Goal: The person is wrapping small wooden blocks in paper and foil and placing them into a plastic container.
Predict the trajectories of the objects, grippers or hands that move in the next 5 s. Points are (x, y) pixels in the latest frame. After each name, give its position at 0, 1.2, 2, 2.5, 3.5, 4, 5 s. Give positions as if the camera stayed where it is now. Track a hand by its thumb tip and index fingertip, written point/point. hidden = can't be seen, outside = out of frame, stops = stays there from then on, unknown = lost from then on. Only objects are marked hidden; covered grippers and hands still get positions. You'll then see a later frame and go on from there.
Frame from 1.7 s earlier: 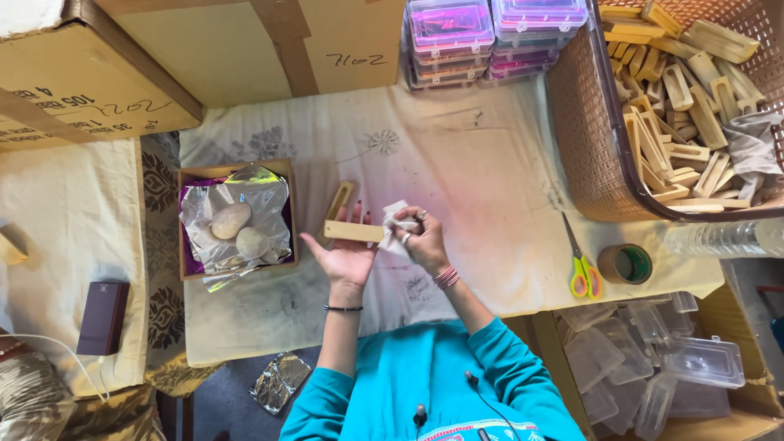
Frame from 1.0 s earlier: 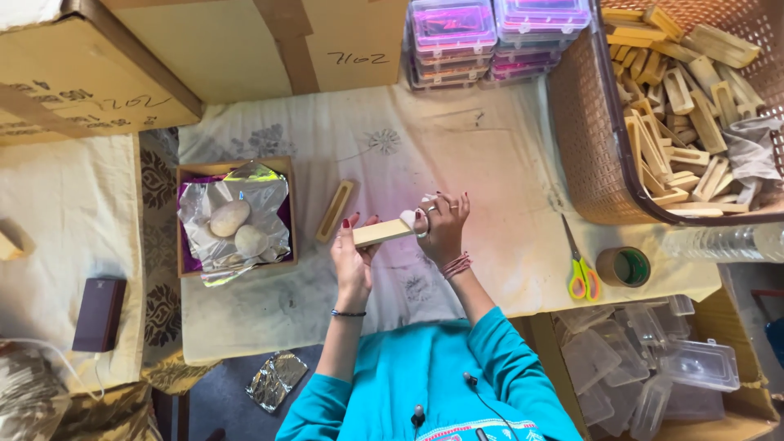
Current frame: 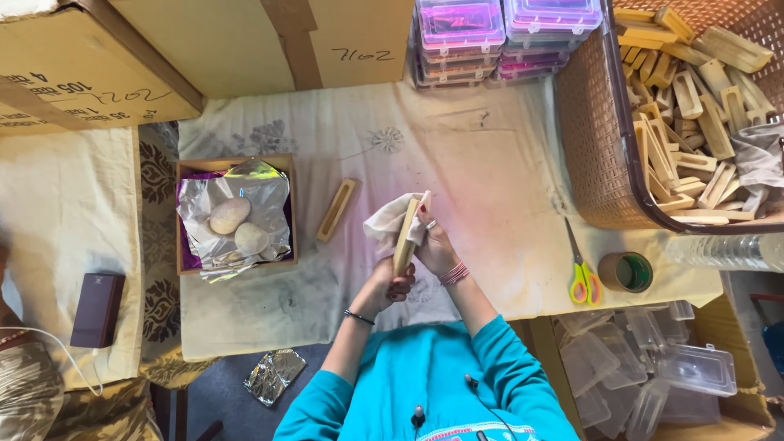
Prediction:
wooden block with two holes: (405, 238) (343, 200) (377, 214) (384, 210) (389, 206) (374, 203) (374, 203)
slotted wooden block: (337, 209) (337, 209) (368, 213) (388, 215) hidden hidden hidden
white wiping cloth: (392, 220) (472, 206) (479, 221) stops
left hand: (402, 259)/(408, 274) (355, 207)/(342, 185) (398, 210)/(394, 195) (370, 230)/(364, 211) (371, 220)/(367, 201) (264, 213)/(255, 210) (261, 221)/(266, 230)
right hand: (426, 206)/(409, 200) (478, 197)/(477, 199) (417, 222)/(420, 201) (411, 226)/(415, 194) (419, 224)/(422, 196) (427, 218)/(435, 196) (266, 213)/(273, 203)

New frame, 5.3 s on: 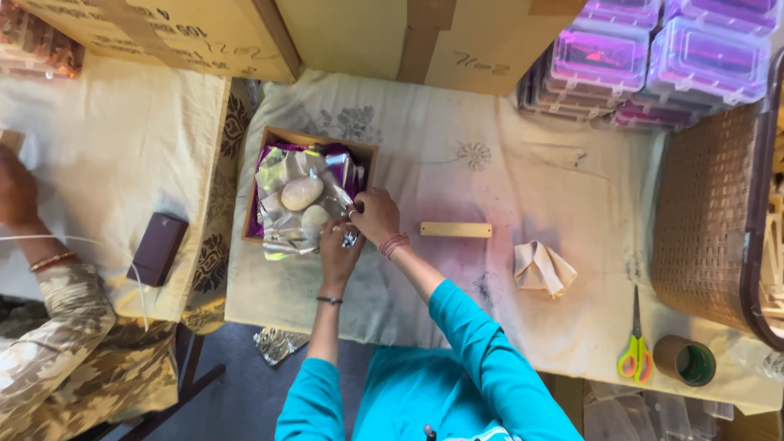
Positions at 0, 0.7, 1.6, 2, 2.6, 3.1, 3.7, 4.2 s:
wooden block with two holes: (456, 229) (456, 229) (456, 229) (456, 229) (456, 229) (482, 234) (516, 241) (454, 255)
purple and silver foil sheet: (343, 184) (341, 189) (394, 188) (465, 261) (472, 278) (436, 260) (454, 240) (450, 225)
left hand: (359, 231)/(352, 228) (336, 215)/(289, 181) (334, 232)/(286, 189) (451, 256)/(451, 195) (469, 267)/(462, 235) (420, 240)/(410, 242) (449, 213)/(444, 215) (418, 241)/(415, 226)
right hand: (350, 208)/(357, 205) (351, 211)/(352, 211) (464, 196)/(461, 193) (503, 234)/(502, 239) (491, 230)/(503, 248) (471, 252)/(465, 234) (514, 266)/(518, 245) (471, 266)/(465, 247)

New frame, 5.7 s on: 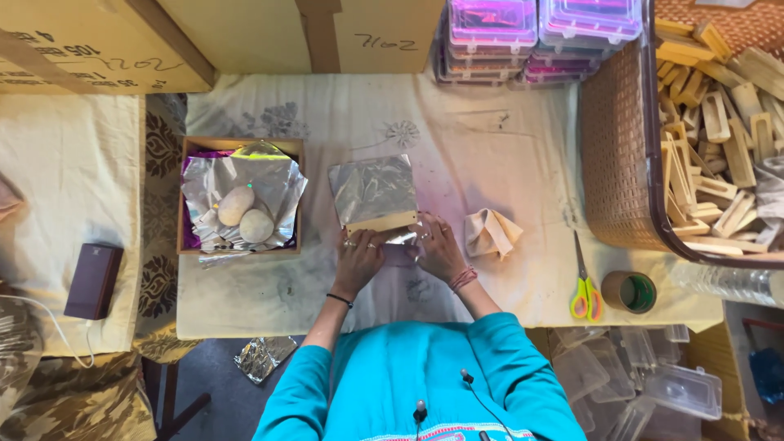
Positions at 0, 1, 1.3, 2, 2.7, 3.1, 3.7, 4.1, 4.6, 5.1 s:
wooden block with two holes: (382, 223) (406, 233) hidden hidden hidden hidden hidden hidden hidden hidden
purple and silver foil sheet: (374, 196) (403, 210) (409, 222) (406, 215) (404, 214) (400, 212) (402, 219) (404, 225) (402, 231) (406, 233)
left hand: (379, 248)/(379, 240) (385, 238)/(384, 235) (384, 236)/(384, 230) (385, 233)/(378, 226) (394, 249)/(396, 227) (389, 235)/(392, 222) (398, 246)/(396, 224) (393, 234)/(397, 221) (397, 248)/(401, 231) (392, 242)/(399, 232)
right hand: (413, 247)/(412, 224) (430, 240)/(432, 235) (436, 242)/(433, 227) (418, 254)/(404, 237) (416, 241)/(407, 227) (418, 246)/(405, 219) (416, 240)/(412, 218) (414, 242)/(413, 219) (416, 246)/(416, 230) (424, 226)/(438, 204)

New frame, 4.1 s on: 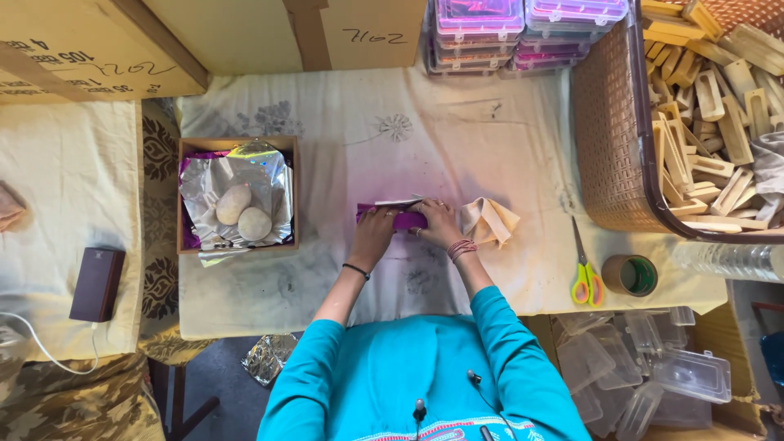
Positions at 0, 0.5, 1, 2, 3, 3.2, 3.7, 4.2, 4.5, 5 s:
purple and silver foil sheet: (402, 216) (400, 222) (403, 223) (403, 230) (405, 226) (405, 222) (402, 218) (400, 214) (396, 189) (395, 135)
left hand: (391, 224)/(395, 212) (395, 238)/(399, 222) (390, 233)/(397, 222) (396, 244)/(392, 225) (392, 235)/(397, 223) (394, 233)/(396, 223) (392, 223)/(391, 213) (384, 229)/(384, 206) (379, 207)/(374, 195) (379, 140)/(376, 133)
right hand: (412, 233)/(410, 210) (414, 236)/(414, 220) (421, 216)/(434, 194) (419, 238)/(417, 215) (420, 232)/(414, 225) (419, 225)/(416, 219) (419, 231)/(414, 211) (421, 221)/(416, 205) (435, 214)/(440, 196) (442, 222)/(446, 206)

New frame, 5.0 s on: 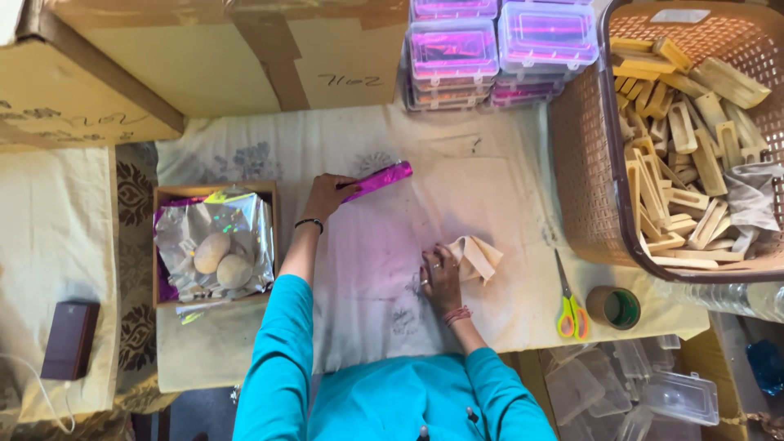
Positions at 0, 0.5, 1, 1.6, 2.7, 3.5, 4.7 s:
slotted wooden block: hidden hidden hidden hidden hidden (547, 228) (402, 248)
pale wooden block: hidden hidden hidden hidden hidden (580, 243) (692, 186)
left hand: (357, 188)/(354, 181) (352, 177)/(350, 170) (356, 271)/(334, 245) (310, 317)/(293, 296) (409, 318)/(405, 312) (476, 276)/(475, 241) (398, 262)/(410, 259)
right hand: (423, 269)/(426, 254) (423, 270)/(426, 253) (422, 235)/(432, 208) (405, 289)/(408, 257) (626, 175)/(667, 149) (610, 198)/(598, 177) (706, 189)/(705, 177)

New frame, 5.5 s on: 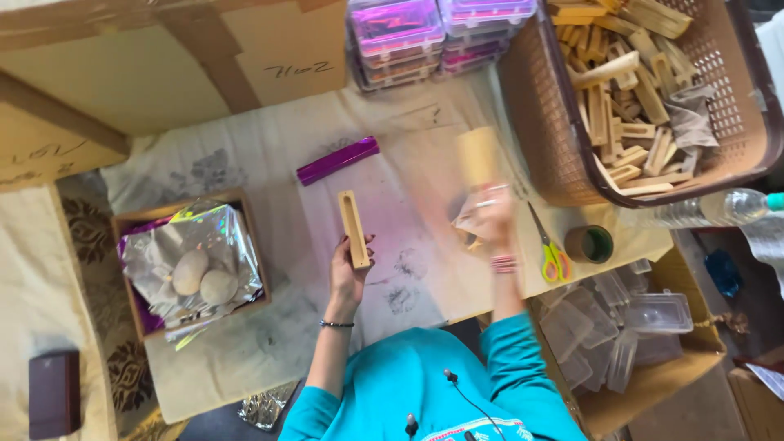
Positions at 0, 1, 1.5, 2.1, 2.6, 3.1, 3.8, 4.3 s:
white wiping cloth: (470, 223) (355, 186) (338, 215) (340, 211) (361, 208) (364, 195) (349, 256) (362, 215)
slotted wooden block: (353, 229) (348, 230) (329, 227) (340, 228) (353, 234) (367, 242) (325, 247) (351, 236)
slotted wooden block: (479, 163) hidden hidden hidden hidden (356, 258) (356, 258) hidden
left hand: (347, 239)/(358, 230) (334, 235)/(353, 233) (318, 241)/(336, 237) (335, 242)/(349, 235) (346, 240)/(361, 243) (364, 249)/(365, 227) (291, 234)/(314, 222) (332, 241)/(343, 229)
right hand: (502, 188)/(489, 196) (349, 216)/(336, 189) (334, 231)/(323, 217) (338, 235)/(322, 214) (343, 225)/(336, 199) (377, 190)/(380, 167) (339, 265)/(337, 244) (353, 227)/(343, 216)

